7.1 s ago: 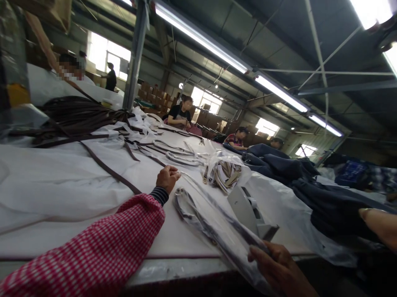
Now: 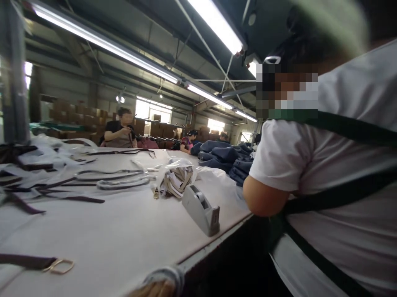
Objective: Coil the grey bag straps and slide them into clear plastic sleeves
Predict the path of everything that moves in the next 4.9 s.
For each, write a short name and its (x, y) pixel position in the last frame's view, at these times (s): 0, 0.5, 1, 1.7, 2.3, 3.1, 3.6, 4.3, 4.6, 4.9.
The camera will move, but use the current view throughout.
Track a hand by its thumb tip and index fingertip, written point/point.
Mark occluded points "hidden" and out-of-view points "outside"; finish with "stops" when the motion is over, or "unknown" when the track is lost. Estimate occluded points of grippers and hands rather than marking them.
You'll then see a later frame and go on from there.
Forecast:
grey strap in clear plastic sleeve: hidden (146, 283) (142, 264) (146, 246) (129, 221) (125, 183) (137, 176) (143, 235) (140, 255) (141, 256)

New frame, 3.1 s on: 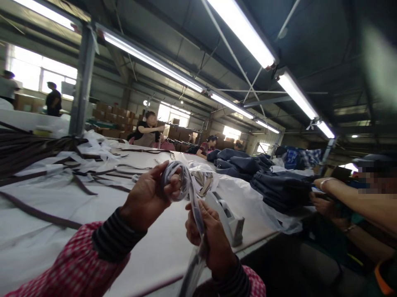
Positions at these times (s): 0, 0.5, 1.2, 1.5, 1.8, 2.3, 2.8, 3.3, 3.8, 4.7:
grey strap in clear plastic sleeve: (178, 181) (184, 177) (181, 230) (174, 248) (174, 249) (174, 251) (172, 256) (165, 244) (166, 240) (167, 235)
left hand: (171, 165)/(180, 171) (191, 176)/(193, 177) (192, 255)/(181, 249) (179, 279)/(170, 263) (179, 273)/(179, 258) (177, 272)/(182, 256) (173, 270)/(177, 252) (151, 257)/(166, 252) (156, 256)/(161, 251) (163, 246)/(160, 249)
right hand: (196, 202)/(188, 211) (177, 221)/(169, 218) (198, 245)/(202, 243) (186, 252)/(177, 244) (185, 254)/(177, 249) (185, 254)/(175, 245) (185, 257)/(174, 251) (179, 248)/(171, 243) (176, 252)/(169, 237) (222, 225)/(220, 228)

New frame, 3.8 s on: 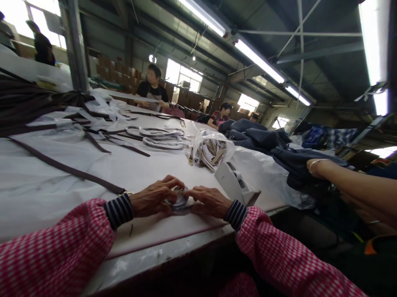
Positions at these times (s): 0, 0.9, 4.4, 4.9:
left hand: (171, 211)/(175, 209) (177, 205)/(174, 206) unknown
right hand: (189, 210)/(182, 198) (239, 195)/(236, 197) unknown

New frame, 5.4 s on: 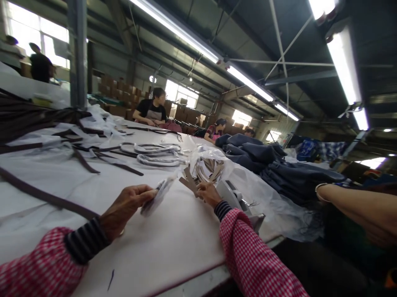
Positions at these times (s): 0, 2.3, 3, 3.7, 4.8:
grey strap in clear plastic sleeve: (156, 197) (153, 185) (153, 191) (162, 201) (177, 240)
short paper band strip: hidden (183, 194) (168, 196) (161, 187) (183, 242)
left hand: (160, 192)/(154, 201) (151, 182)/(147, 188) (158, 184)/(154, 191) (165, 198)/(161, 203) (178, 262)/(176, 260)

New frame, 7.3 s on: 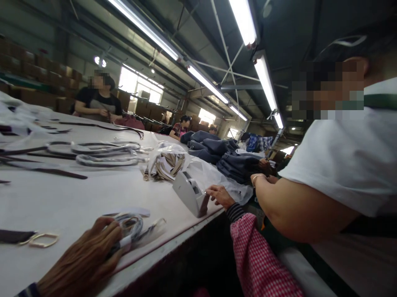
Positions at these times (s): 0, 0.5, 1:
right hand: (207, 191)/(207, 194) (207, 191)/(208, 192) (209, 199)/(212, 204)

